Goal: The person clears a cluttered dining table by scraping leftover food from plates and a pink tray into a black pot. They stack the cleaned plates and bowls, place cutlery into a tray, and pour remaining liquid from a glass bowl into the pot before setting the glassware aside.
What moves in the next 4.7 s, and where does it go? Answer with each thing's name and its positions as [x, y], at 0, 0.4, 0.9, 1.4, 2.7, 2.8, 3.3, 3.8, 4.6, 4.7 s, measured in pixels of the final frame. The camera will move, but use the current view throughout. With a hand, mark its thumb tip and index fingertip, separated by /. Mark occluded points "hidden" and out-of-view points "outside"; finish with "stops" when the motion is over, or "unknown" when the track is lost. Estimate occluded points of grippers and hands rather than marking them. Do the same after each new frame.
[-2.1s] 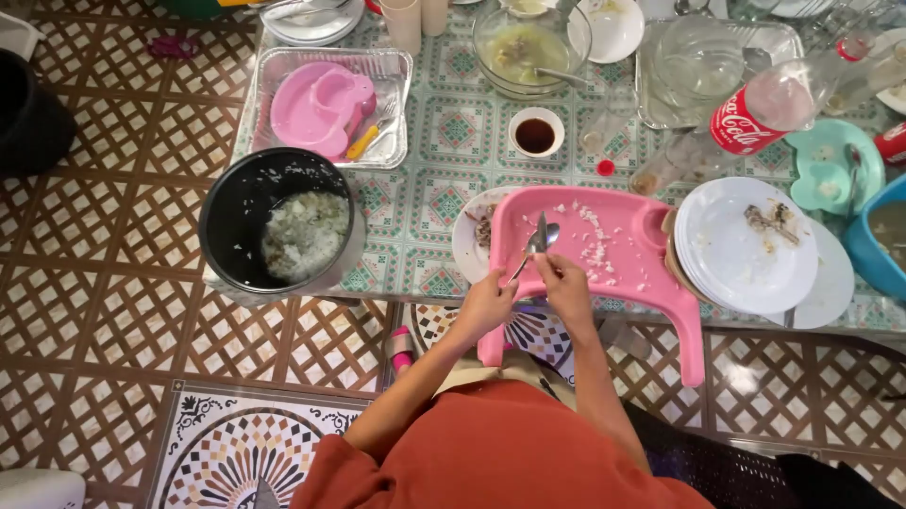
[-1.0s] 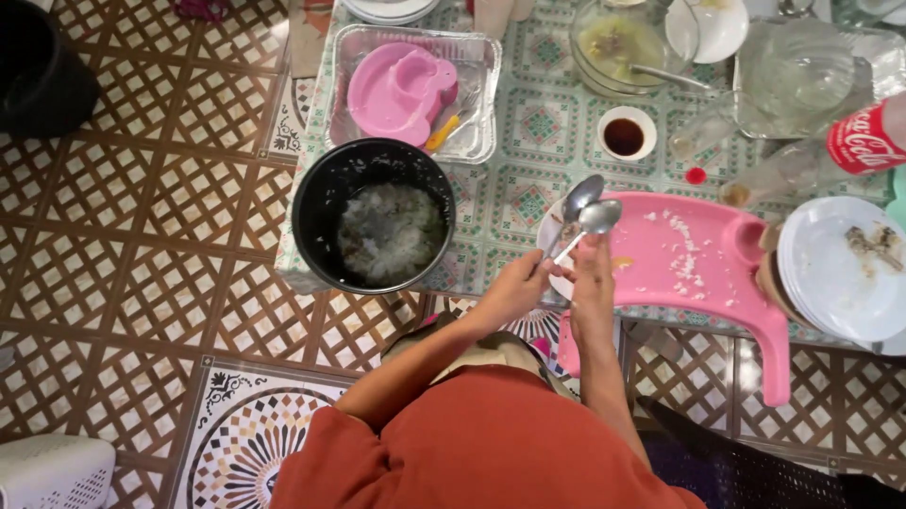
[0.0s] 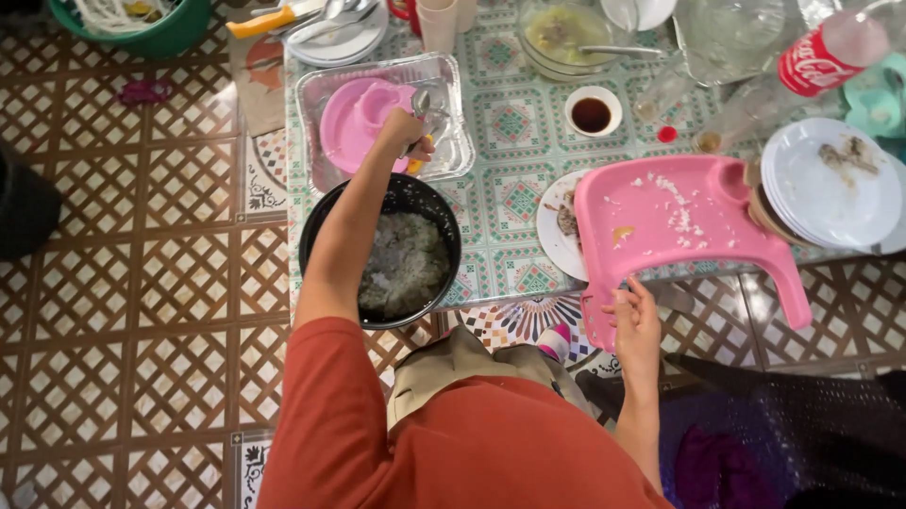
metal spoon: [419, 110] [437, 122] [447, 143] [447, 143] hidden hidden hidden hidden hidden hidden
metal spoon: [428, 115] [442, 126] [451, 146] [451, 146] hidden hidden hidden hidden hidden hidden
plain white deep plate: [837, 182] [837, 182] [837, 182] [828, 190] [580, 210] [540, 217] [359, 233] [313, 264] [346, 279] [344, 279]
left hand: [416, 130]/[416, 131] [442, 136]/[434, 130] [647, 172]/[656, 150] [780, 186]/[767, 160] [508, 212]/[528, 210] [472, 224]/[492, 217] [290, 258]/[322, 246] [255, 276]/[284, 265] [285, 302]/[302, 286] [280, 306]/[300, 285]
right hand: [621, 296]/[631, 277] [618, 309]/[626, 294] [791, 248]/[812, 237] [870, 213]/[884, 219] [634, 181]/[642, 143] [560, 180]/[566, 132] [375, 355]/[343, 282] [390, 293]/[368, 241] [355, 364]/[317, 321] [347, 356]/[309, 310]

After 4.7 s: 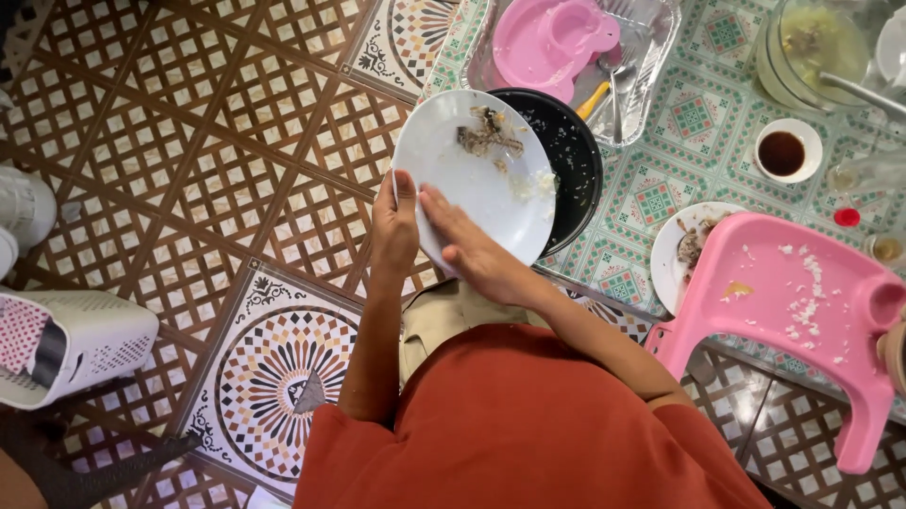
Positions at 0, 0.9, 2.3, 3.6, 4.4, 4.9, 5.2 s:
plain white deep plate: [474, 180] [457, 206] [455, 203] [447, 215] [443, 164] [519, 13] [545, 0]
left hand: [401, 172]/[422, 161] [393, 182]/[413, 179] [381, 183]/[380, 153] [366, 195]/[387, 176] [352, 164]/[373, 149] outside [499, 8]/outside
right hand: [445, 258]/[418, 192] [437, 206]/[438, 159] [453, 303]/[435, 248] [439, 234]/[449, 172] [569, 190]/[562, 167] [641, 261]/[640, 237] [710, 328]/[707, 304]

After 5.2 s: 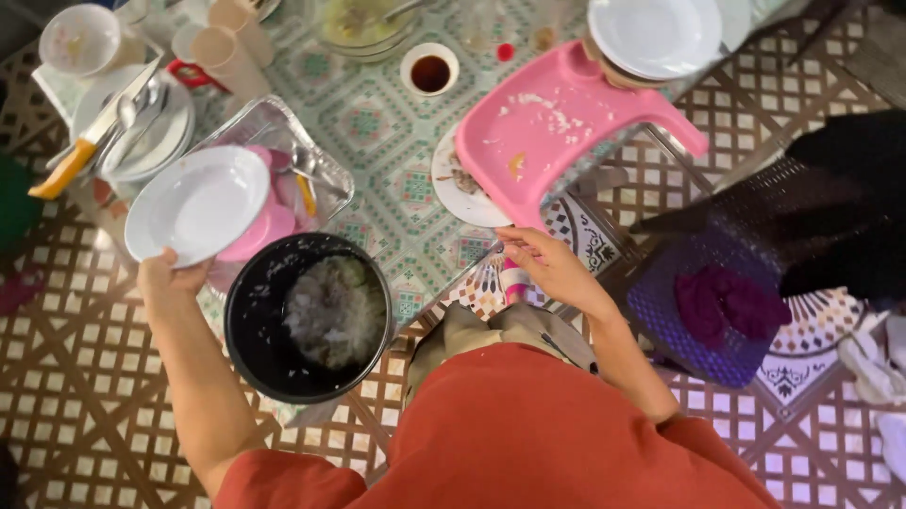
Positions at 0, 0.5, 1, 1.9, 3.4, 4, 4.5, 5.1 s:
plain white deep plate: [198, 205] [229, 204] stops
plain white deep plate: [655, 25] [655, 25] [655, 25] [660, 4] [633, 38] [433, 196] [343, 276] [137, 322]
left hand: [178, 250]/[157, 251] [205, 226]/[160, 238] [404, 216]/[378, 188] [508, 215]/[487, 210] [486, 213]/[482, 205] [406, 261]/[402, 250] [328, 343]/[330, 332] [121, 393]/[123, 385]
right hand: [507, 250]/[495, 232] [571, 238]/[559, 218] [616, 221]/[609, 202] [674, 76]/[690, 67] [687, 69]/[693, 56] [503, 180]/[506, 184] [327, 345]/[291, 313] [356, 333]/[327, 301]

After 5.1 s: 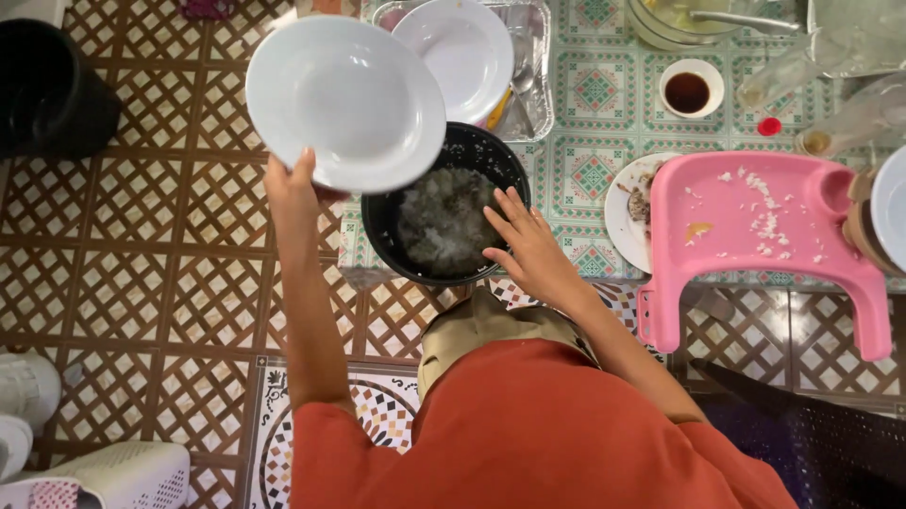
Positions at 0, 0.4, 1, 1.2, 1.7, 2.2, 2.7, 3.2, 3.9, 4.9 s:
plain white deep plate: [345, 103] [433, 49] [460, 63] [460, 63] [460, 63] [460, 63] [460, 63] [460, 63] [460, 63] hidden
white plate with pink rose: [893, 206] [893, 206] [893, 206] outside outside [736, 200] [430, 195] [361, 151] [440, 54] [443, 71]
left hand: [303, 146]/[301, 142] [396, 79]/[394, 83] [487, 84]/[480, 90] [573, 132]/[561, 127] [621, 197]/[618, 187] [656, 220]/[639, 172] [389, 220]/[389, 202] [306, 191]/[306, 175] [406, 53]/[400, 50] [702, 137]/[721, 70]
right hand: [482, 253]/[482, 209] [602, 255]/[608, 219] [872, 284]/[874, 284] outside outside [850, 251]/[845, 247] [523, 202]/[515, 192] [470, 234]/[457, 223] [762, 288]/[752, 274] outside

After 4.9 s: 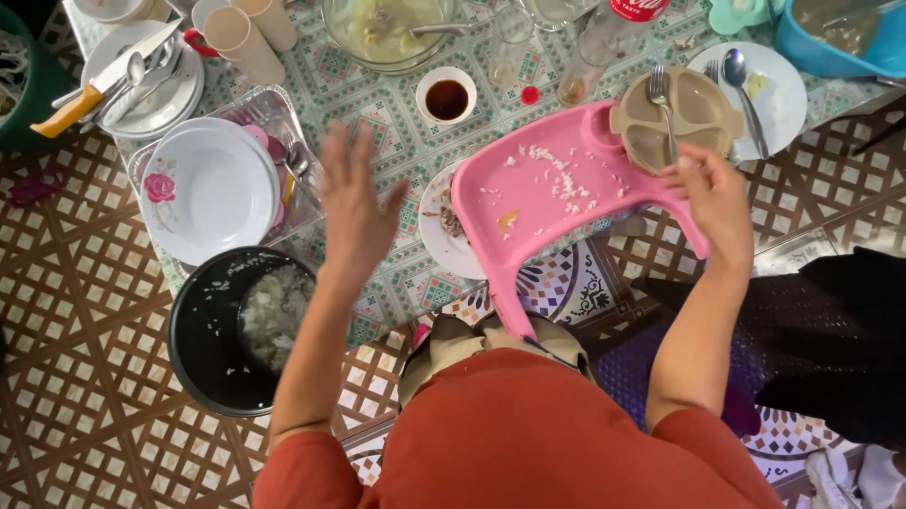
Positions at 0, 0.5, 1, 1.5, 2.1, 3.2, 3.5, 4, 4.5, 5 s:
beige divided plate: [675, 120] [675, 120] [675, 120] [649, 138] [555, 169] stops
pink high-chair tray: [552, 182] [552, 182] [556, 168] [523, 182] [519, 197] stops
metal fork: [664, 110] [683, 95] [744, 109] [738, 134] [665, 135] [759, 78] [716, 116] [456, 233] [325, 292] [229, 197]
metal spoon: [743, 95] [743, 95] [743, 95] [743, 95] [743, 95] [747, 66] [689, 108] [428, 240] [291, 302] [217, 191]
metal fork: [715, 82] [715, 82] [715, 82] [715, 82] [715, 82] [735, 72] [720, 110] [450, 234] [320, 292] [231, 193]
left hand: [399, 182]/[366, 128] [484, 267]/[466, 229] [510, 237]/[470, 220] [463, 242]/[441, 231] [422, 241]/[410, 234] [468, 234]/[469, 221] [491, 235]/[492, 214] [474, 258]/[483, 262] [333, 313]/[357, 310] [257, 227]/[260, 216]
right hand: [680, 161]/[675, 150] [686, 141]/[697, 125] [737, 130]/[744, 137] [702, 172]/[712, 158] [641, 166]/[648, 163] [749, 120]/[752, 121] [688, 159]/[699, 161] [475, 276]/[477, 280] [373, 342]/[383, 347] [342, 388]/[342, 366]

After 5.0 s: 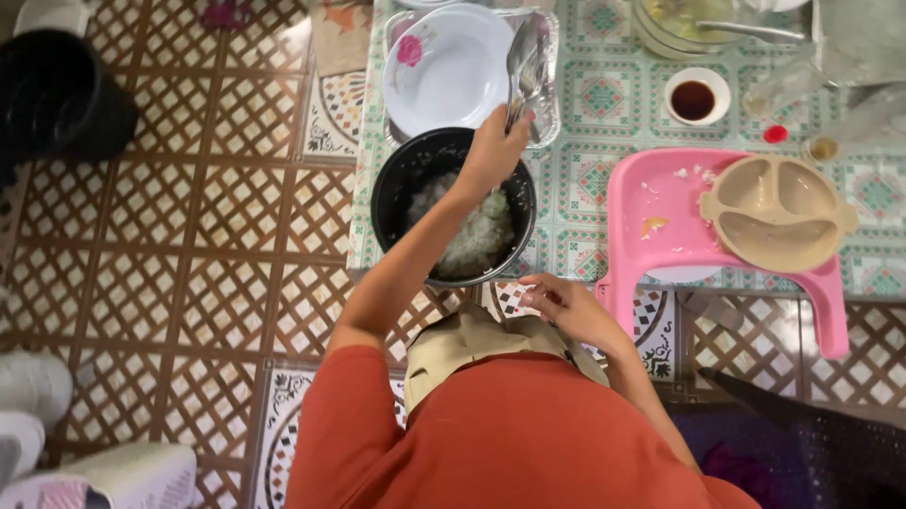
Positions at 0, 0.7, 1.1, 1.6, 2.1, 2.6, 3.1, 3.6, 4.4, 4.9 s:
beige divided plate: [777, 213] [777, 213] [777, 213] [777, 213] [782, 231] [709, 217] [484, 158] [455, 237] [449, 63] [496, 72]
metal fork: [524, 82] [531, 77] [537, 72] [537, 101] stops
metal spoon: [517, 71] [527, 71] [533, 67] [533, 91] stops
metal fork: [527, 79] [532, 81] [537, 76] [539, 106] stops
left hand: [530, 120]/[521, 115] [533, 94]/[529, 102] [549, 95]/[539, 90] [697, 164]/[709, 136] [726, 213]/[716, 208] [628, 198]/[634, 195] [414, 160]/[417, 130] [417, 256]/[437, 252] [404, 79]/[399, 74] [458, 105]/[437, 84]
right hand: [525, 299]/[521, 282] [609, 314]/[606, 298] [621, 316]/[618, 299] [639, 318]/[632, 304] [694, 328]/[690, 312] [792, 257]/[803, 240] [544, 221]/[557, 186] [476, 204]/[479, 181] [576, 243]/[563, 224] [768, 329]/[750, 313]

